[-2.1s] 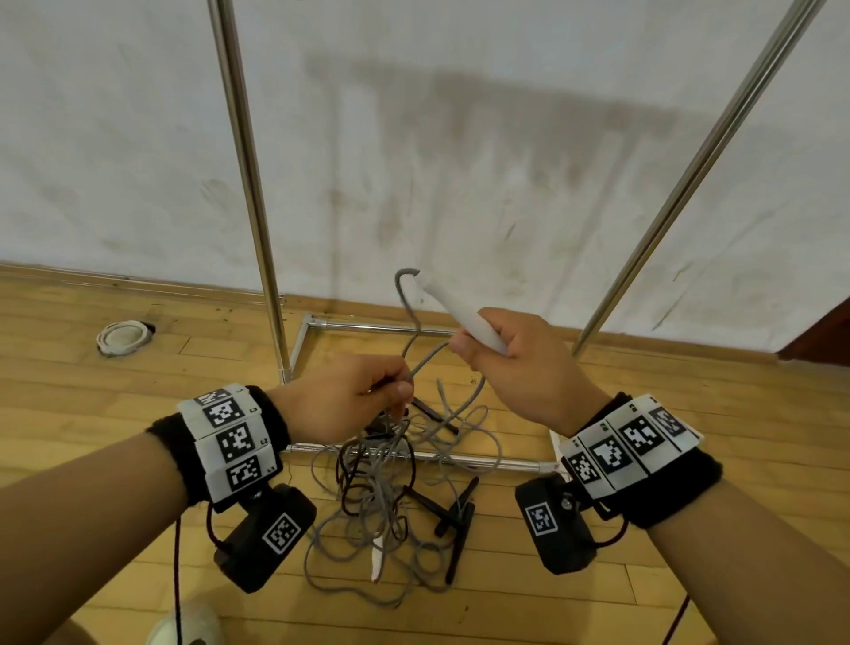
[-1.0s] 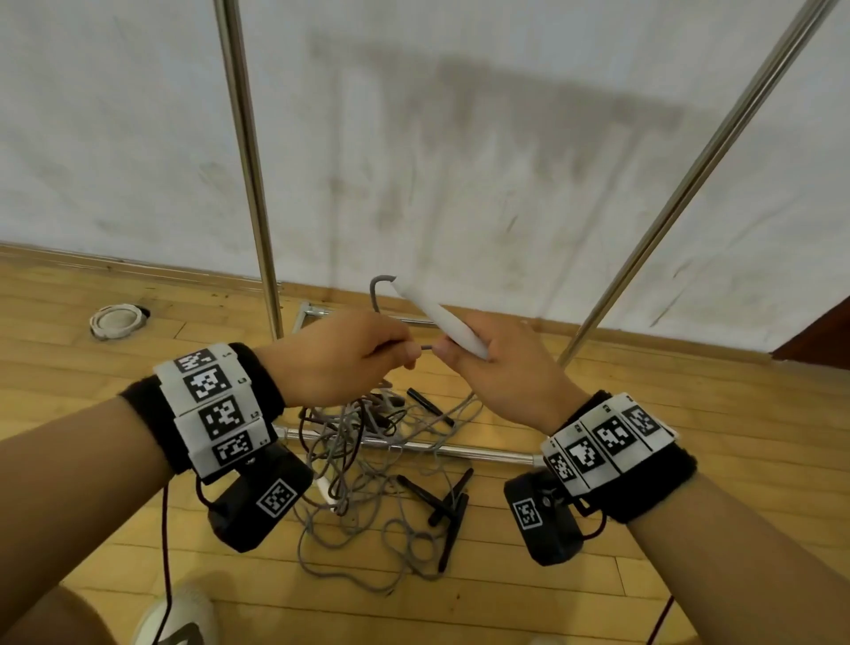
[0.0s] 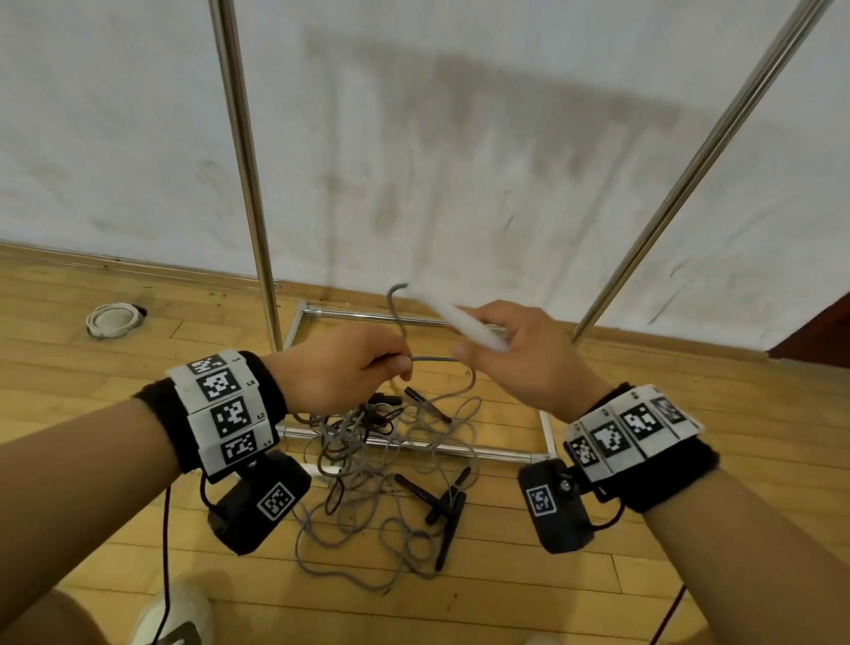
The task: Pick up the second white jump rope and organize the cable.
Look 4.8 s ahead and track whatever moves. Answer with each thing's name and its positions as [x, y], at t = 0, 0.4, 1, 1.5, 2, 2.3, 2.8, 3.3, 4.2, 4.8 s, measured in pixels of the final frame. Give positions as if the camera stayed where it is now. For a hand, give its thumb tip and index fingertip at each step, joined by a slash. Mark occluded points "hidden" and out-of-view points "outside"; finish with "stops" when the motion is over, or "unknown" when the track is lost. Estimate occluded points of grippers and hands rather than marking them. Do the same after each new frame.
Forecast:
white-handled jump rope with gray cable: [458, 319] [438, 305] [515, 237] [511, 270] [437, 323] [510, 269] [480, 298] [470, 285] [428, 319] [500, 258]
left hand: [408, 356]/[410, 378] [406, 373]/[402, 388] [376, 393]/[372, 398] [384, 333]/[382, 356] [404, 359]/[393, 379] [354, 366]/[342, 389] [381, 336]/[382, 363] [392, 364]/[394, 357] [407, 335]/[402, 365] [380, 377]/[366, 393]
right hand: [450, 343]/[446, 325] [430, 327]/[442, 348] [488, 261]/[495, 288] [507, 292]/[500, 290] [430, 339]/[433, 342] [503, 287]/[528, 317] [467, 319]/[458, 320] [456, 306]/[470, 329] [417, 345]/[416, 351] [482, 281]/[484, 302]

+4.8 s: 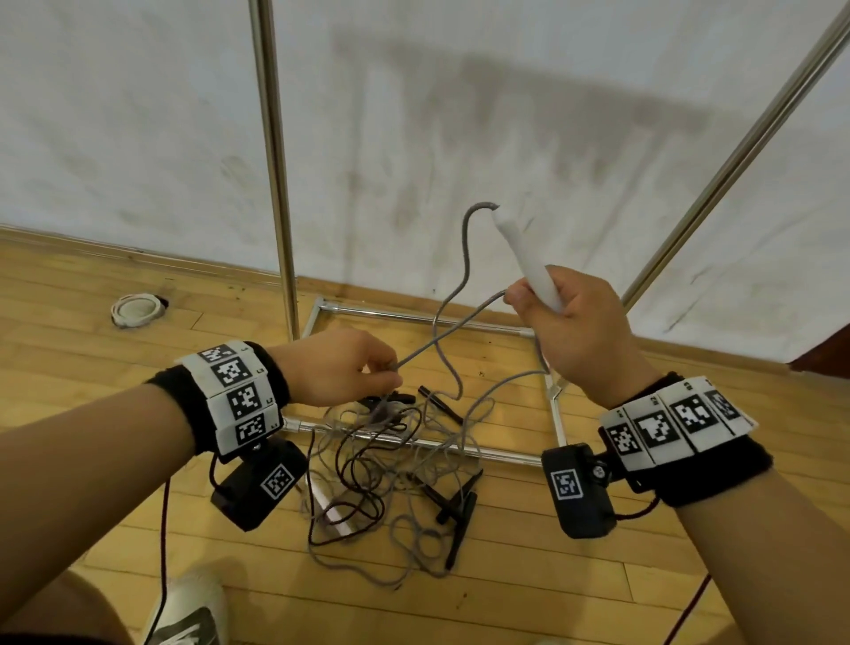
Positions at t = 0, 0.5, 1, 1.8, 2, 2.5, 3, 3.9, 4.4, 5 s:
white-handled jump rope with gray cable: [529, 259] [529, 277] [470, 312] [485, 304] [456, 321] [585, 237] [462, 319] [505, 291] [476, 294] [527, 282]
left hand: [404, 374]/[389, 389] [404, 352]/[397, 365] [421, 355]/[421, 342] [422, 355]/[427, 389] [425, 333]/[431, 367] [362, 382]/[357, 400] [434, 319]/[440, 350] [405, 349]/[404, 378] [408, 363]/[401, 379] [405, 364]/[402, 353]
right hand: [511, 282]/[511, 303] [516, 306]/[511, 296] [462, 335]/[471, 351] [473, 329]/[469, 305] [447, 350]/[442, 348] [551, 260]/[548, 273] [455, 339]/[453, 323] [492, 318]/[488, 305] [461, 318]/[475, 342] [512, 293]/[520, 321]

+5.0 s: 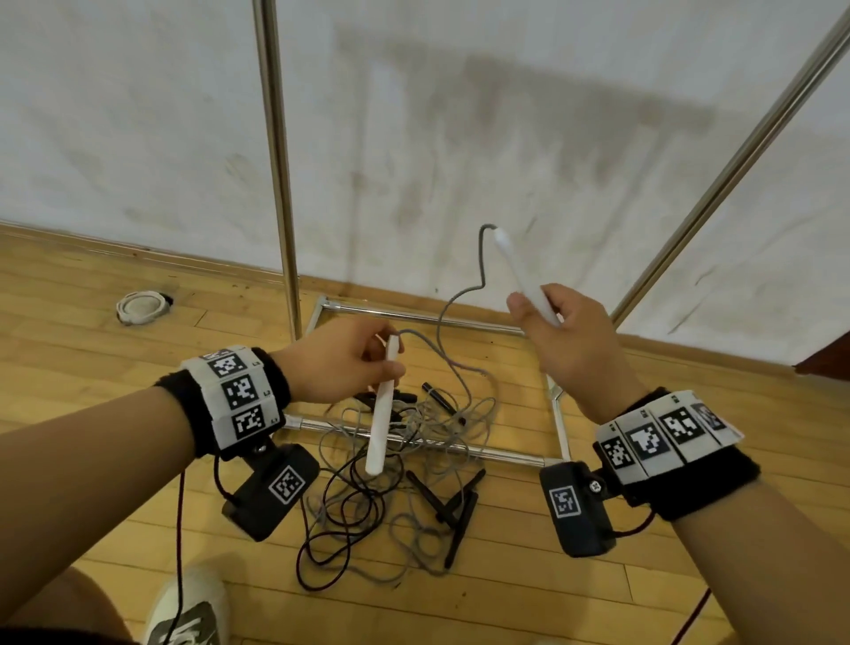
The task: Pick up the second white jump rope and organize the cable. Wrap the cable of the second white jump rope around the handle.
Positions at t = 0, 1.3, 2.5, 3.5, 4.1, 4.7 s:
white-handled jump rope with gray cable: [527, 281] [423, 386] [459, 267] [442, 262] [479, 276] [456, 273]
left hand: [405, 362]/[402, 351] [449, 348]/[446, 323] [427, 314]/[426, 326] [419, 301]/[416, 318] [471, 306]/[451, 346] [440, 309]/[423, 336]
right hand: [511, 291]/[519, 319] [412, 394]/[418, 377] [511, 298]/[496, 328] [460, 330]/[451, 315] [435, 338]/[444, 352] [442, 367]/[450, 380]

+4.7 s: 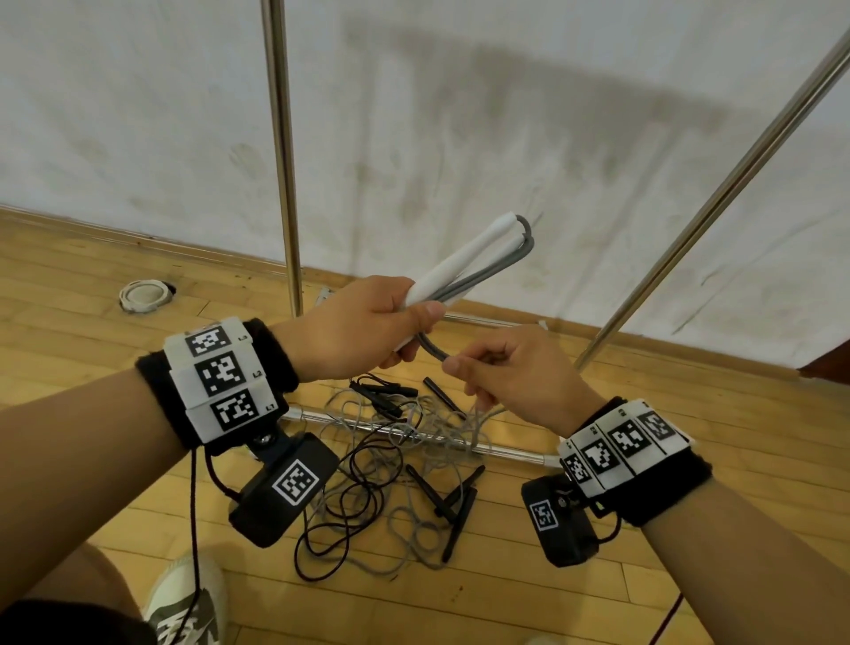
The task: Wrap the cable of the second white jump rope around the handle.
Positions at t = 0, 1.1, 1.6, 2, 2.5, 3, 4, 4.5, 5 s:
white-handled jump rope with gray cable: [461, 266] [424, 379] [449, 312] [461, 331] [474, 409] [444, 421] [456, 342] [468, 426] [452, 427]
left hand: [444, 302]/[425, 329] [431, 389]/[410, 407] [427, 336]/[403, 360] [426, 362]/[405, 380] [434, 426]/[405, 440] [420, 431]/[390, 441] [429, 365]/[402, 381] [436, 439]/[411, 447] [427, 435]/[402, 443]
right hand: [445, 361]/[452, 374] [431, 352]/[454, 387] [434, 368]/[425, 379] [437, 387]/[441, 422] [463, 402]/[460, 408] [425, 375]/[465, 399] [440, 382]/[448, 421] [458, 382]/[461, 391] [455, 349]/[466, 403]

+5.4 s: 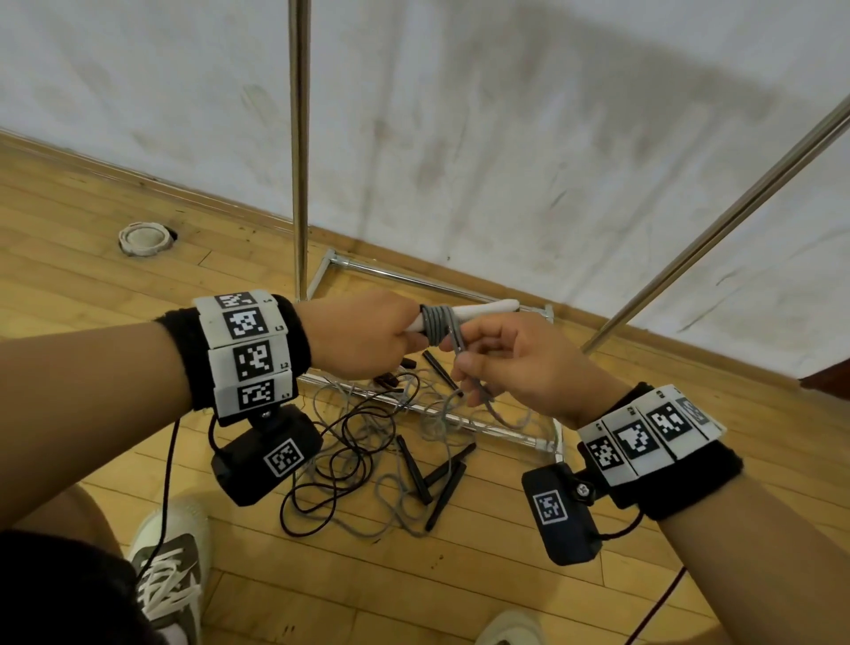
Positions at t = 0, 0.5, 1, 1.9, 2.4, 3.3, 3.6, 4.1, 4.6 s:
white-handled jump rope with gray cable: [445, 321] [462, 316] [474, 400] [446, 324] [466, 335] [445, 399] [445, 364] [458, 333] [466, 351]
left hand: [429, 336]/[408, 346] [439, 333]/[421, 348] [443, 410]/[412, 417] [429, 338]/[409, 348] [438, 346]/[412, 361] [419, 407]/[395, 409] [424, 375]/[403, 374] [432, 345]/[411, 357] [435, 362]/[411, 378]
right hand: [457, 361]/[444, 352] [456, 356]/[435, 358] [477, 384]/[475, 399] [476, 361]/[461, 350] [471, 373]/[448, 366] [479, 358]/[481, 397] [462, 371]/[468, 391] [470, 376]/[452, 370] [458, 385]/[449, 394]

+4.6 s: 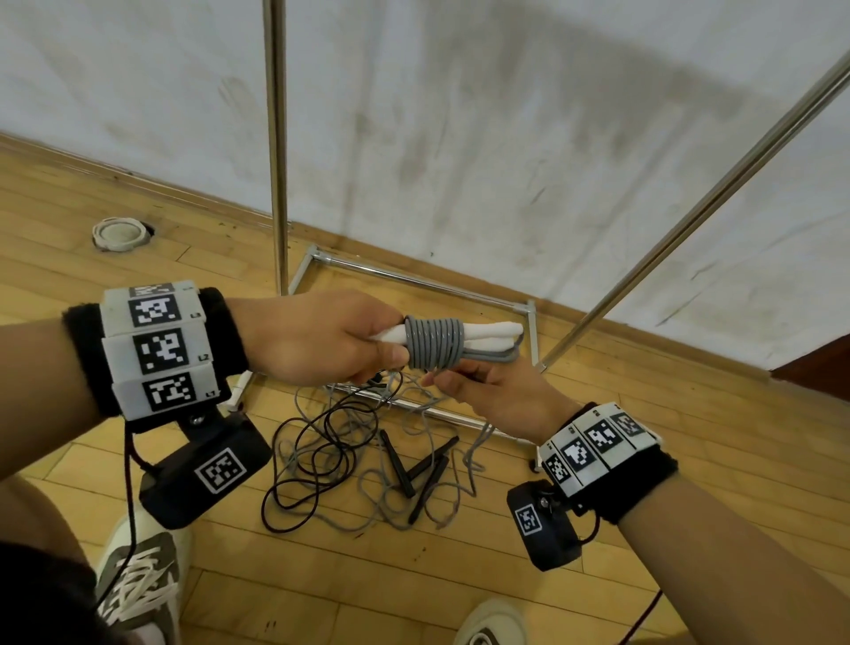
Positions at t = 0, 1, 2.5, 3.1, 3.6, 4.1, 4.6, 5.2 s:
white-handled jump rope with gray cable: [440, 340] [422, 423] [442, 382] [418, 348] [442, 304] [441, 359] [429, 382] [429, 312]
left hand: [408, 351]/[384, 366] [393, 429]/[363, 432] [404, 388]/[377, 394] [392, 358]/[371, 364] [404, 316]/[388, 330] [399, 367]/[368, 378] [395, 387]/[370, 393] [391, 322]/[371, 335]
right hand: [432, 374]/[424, 383] [458, 402]/[467, 403] [464, 366]/[455, 377] [478, 328]/[468, 354] [473, 338]/[459, 350] [475, 375]/[485, 391] [466, 344]/[481, 362] [474, 347]/[457, 353]

